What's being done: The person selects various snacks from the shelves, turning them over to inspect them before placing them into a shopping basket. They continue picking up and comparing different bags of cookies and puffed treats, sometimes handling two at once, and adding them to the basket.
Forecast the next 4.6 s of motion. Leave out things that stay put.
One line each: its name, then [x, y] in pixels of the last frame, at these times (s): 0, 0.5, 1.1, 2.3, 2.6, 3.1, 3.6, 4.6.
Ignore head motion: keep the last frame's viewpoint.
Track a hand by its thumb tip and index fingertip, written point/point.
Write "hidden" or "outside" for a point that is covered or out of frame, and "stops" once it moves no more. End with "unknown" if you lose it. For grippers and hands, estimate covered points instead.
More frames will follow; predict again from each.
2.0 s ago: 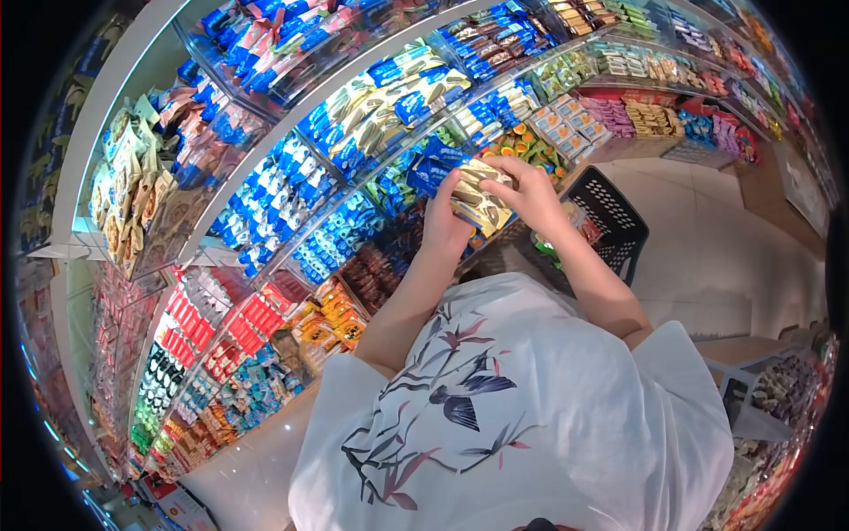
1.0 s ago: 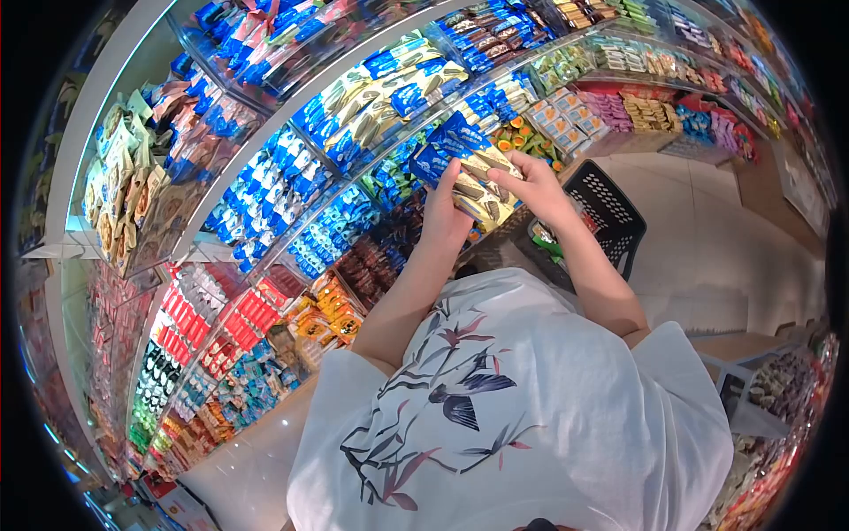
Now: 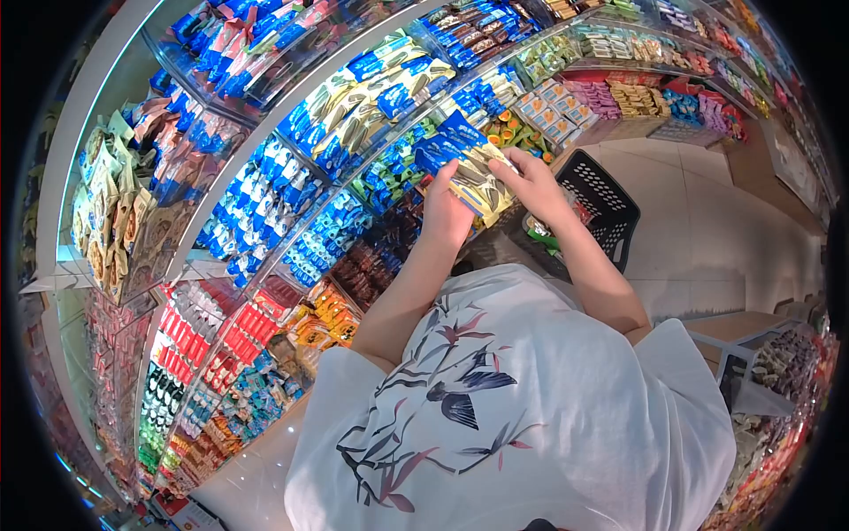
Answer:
bunch of blue and cream wafer packs: [468, 169] [453, 181] [438, 184] [443, 202] [446, 202] [442, 192] [459, 185] [448, 188]
bunch of blue and brown wafer packs: hidden hidden hidden [470, 40] [472, 41] [495, 92] [469, 149] [479, 152]
left hand: [448, 158]/[472, 152] [442, 159]/[467, 151] [432, 171]/[440, 161] [426, 190]/[435, 176] [431, 190]/[439, 175] [434, 178]/[441, 168] [455, 166]/[463, 159] [444, 169]/[450, 159]
right hand: [493, 165]/[492, 161] [463, 176]/[477, 170] [495, 61]/[495, 42] [489, 69]/[462, 38] [495, 61]/[464, 34] [494, 110]/[494, 108] [466, 176]/[471, 158] [472, 157]/[469, 151]

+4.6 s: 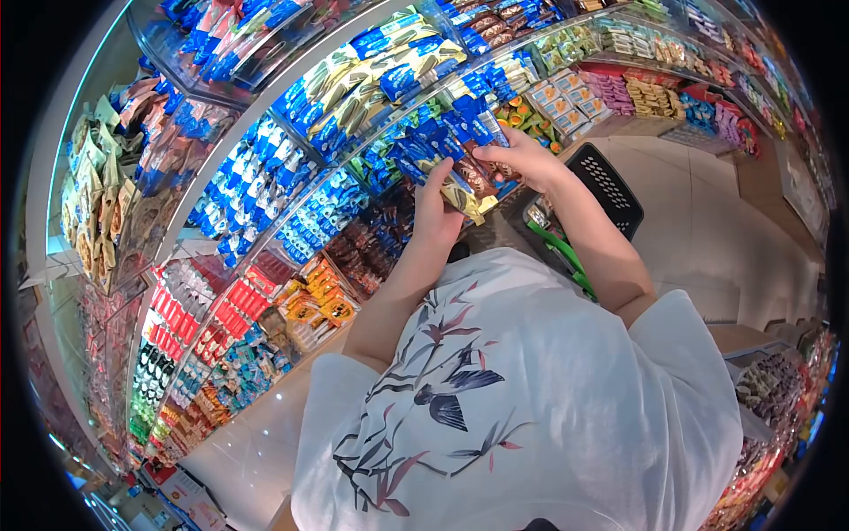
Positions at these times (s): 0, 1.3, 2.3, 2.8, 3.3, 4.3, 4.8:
bunch of blue and cream wafer packs: [448, 181] [466, 184] [519, 209] [624, 264] [653, 303] [582, 228] [578, 244]
bunch of blue and brown wafer packs: [484, 146] [503, 152] [562, 192] [654, 258] [673, 293] [594, 219] [588, 230]
left hand: [446, 160]/[453, 149] [463, 162]/[483, 155] [526, 186]/[544, 184] [640, 260]/[634, 239] [664, 286]/[662, 282] [581, 215]/[582, 226] [576, 231]/[580, 236]
right hand: [476, 151]/[474, 142] [498, 151]/[492, 155] [566, 183]/[552, 182] [664, 249]/[650, 243] [670, 293]/[666, 279] [590, 224]/[591, 225] [578, 230]/[580, 239]

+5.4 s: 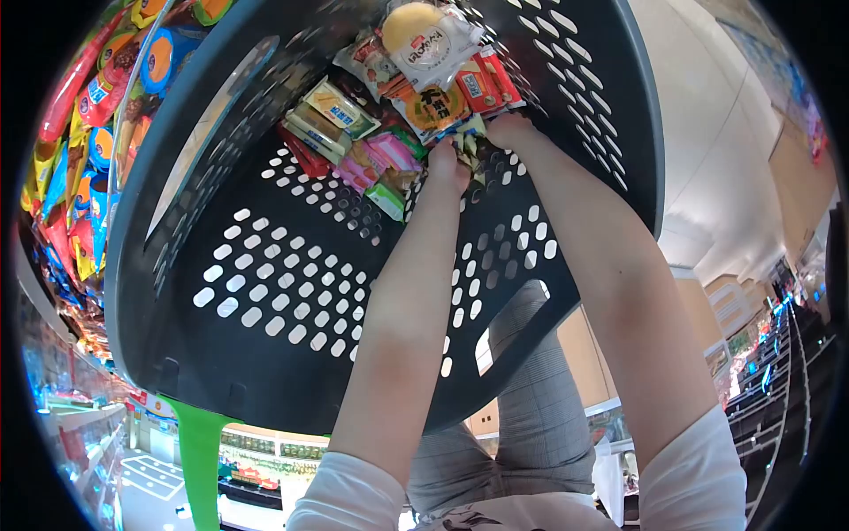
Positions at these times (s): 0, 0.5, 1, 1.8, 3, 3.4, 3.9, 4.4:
bunch of blue and cream wafer packs: [464, 143] [473, 135] [445, 139] [445, 139] hidden hidden hidden hidden
bunch of blue and brown wafer packs: [492, 146] [504, 136] [562, 168] hidden hidden hidden hidden hidden
black shopping basket with green handle: [385, 199] [385, 199] [385, 199] [385, 199] [675, 112] [732, 103] [762, 108] [776, 121]
left hand: [446, 133]/[460, 126] [453, 141]/[459, 134] [453, 156]/[465, 160] outside unknown
right hand: [480, 129]/[497, 115] [517, 133]/[530, 124] [582, 262]/[576, 226] outside unknown

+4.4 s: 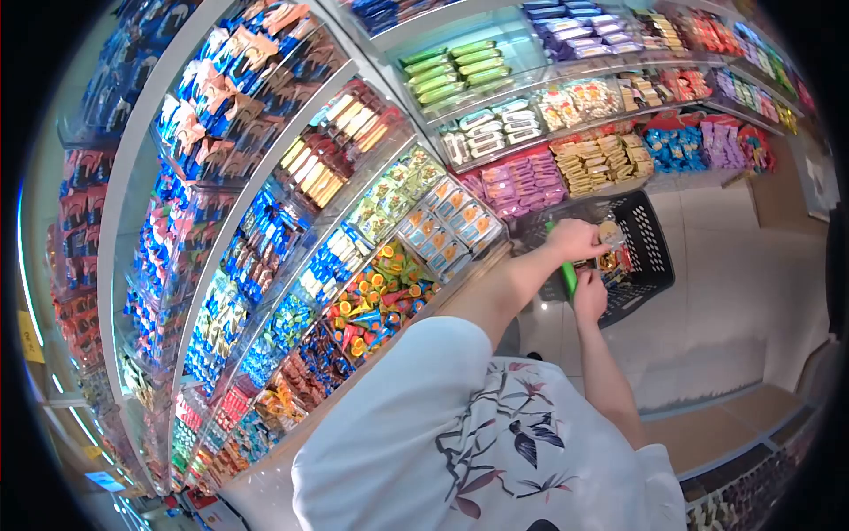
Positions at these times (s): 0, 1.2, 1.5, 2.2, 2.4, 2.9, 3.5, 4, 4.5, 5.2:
black shopping basket with green handle: [597, 258] [310, 248] stops
red and white biscuit stick pack: hidden hidden hidden hidden hidden [299, 163] [318, 205] [306, 239] [311, 249] [326, 232]
red and white biscuit stick pack: hidden hidden hidden hidden hidden hidden hidden hidden [300, 160] [348, 197]
left hand: [608, 251]/[589, 245] [307, 161]/[287, 150] [298, 157]/[293, 157] [292, 168]/[295, 161] [291, 165]/[290, 159] [300, 194]/[271, 180] [305, 209]/[306, 199] [294, 234]/[304, 220] [299, 246]/[309, 231] [311, 228]/[329, 215]
right hand: [587, 269]/[587, 274] [528, 206]/[529, 181] [330, 176]/[314, 160] [285, 161]/[298, 143] [297, 155]/[299, 141] [320, 164]/[301, 148] [316, 201]/[319, 214] [291, 174]/[298, 155] [284, 181]/[291, 158] [341, 182]/[337, 202]

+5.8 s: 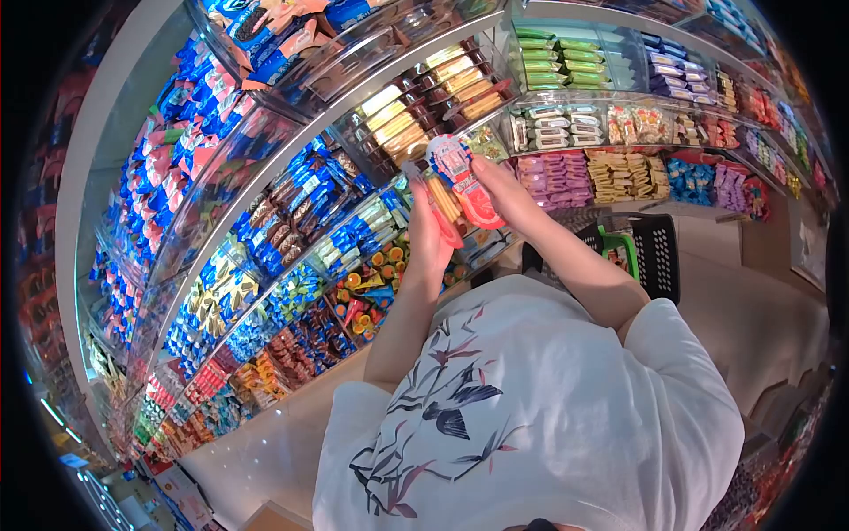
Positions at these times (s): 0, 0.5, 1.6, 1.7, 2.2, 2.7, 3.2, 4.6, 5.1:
red and white biscuit stick pack: [435, 204] [428, 206] [479, 205] [504, 212] [607, 251] [686, 331] [619, 278] hidden hidden
red and white biscuit stick pack: [464, 181] [470, 183] [507, 191] [528, 199] [615, 271] [693, 334] [622, 280] hidden hidden
left hand: [410, 181]/[447, 167] [412, 188]/[442, 188] [480, 188]/[483, 173] [509, 200]/[511, 183] [604, 239]/[612, 236] [680, 288]/[680, 275] [657, 269]/[650, 267] [658, 266]/[655, 268] [683, 262]/[681, 260]
right hand: [480, 154]/[450, 163] [485, 161]/[451, 170] [524, 178]/[507, 171] [531, 200]/[526, 187] [620, 269]/[622, 256] [703, 321]/[695, 318] [619, 272]/[626, 270] [624, 283]/[631, 281] [657, 273]/[653, 269]

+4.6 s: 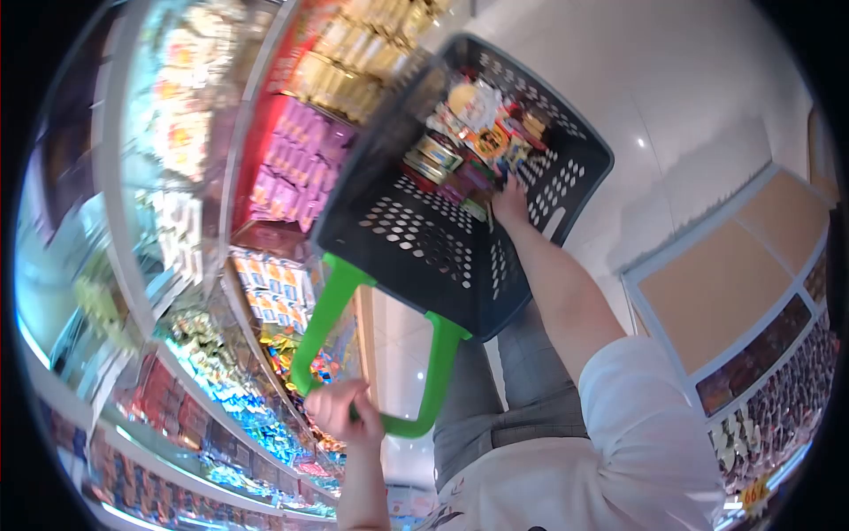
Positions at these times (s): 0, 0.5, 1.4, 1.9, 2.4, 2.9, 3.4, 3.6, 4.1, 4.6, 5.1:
black shopping basket with green handle: [462, 183] [474, 148] [535, 57] [543, 57] stops
clear bag of white puffed snacks: hidden hidden hidden hidden hidden [147, 129] [145, 229] [174, 312] [237, 453] [280, 465] [230, 380]
clear bag of white puffed snacks: hidden hidden hidden hidden hidden [149, 79] [136, 149] [205, 281] [271, 434] [260, 479] [222, 371]
left hand: [358, 389]/[362, 386] [386, 377]/[373, 381] [204, 147]/[185, 148] [167, 96]/[155, 111] [178, 91]/[177, 98] [136, 134]/[153, 113] [145, 227]/[141, 190] [191, 326]/[157, 260] [190, 468]/[163, 398] [254, 493]/[221, 414] [210, 384]/[214, 348]
right hand: [493, 192]/[508, 171] [451, 272]/[447, 252] [535, 223]/[542, 172] [177, 85]/[179, 48] [191, 66]/[199, 45] [135, 81]/[156, 68] [94, 126]/[136, 112] [137, 285]/[177, 215] [187, 474]/[170, 351] [263, 524]/[236, 476] [149, 225]/[154, 188]

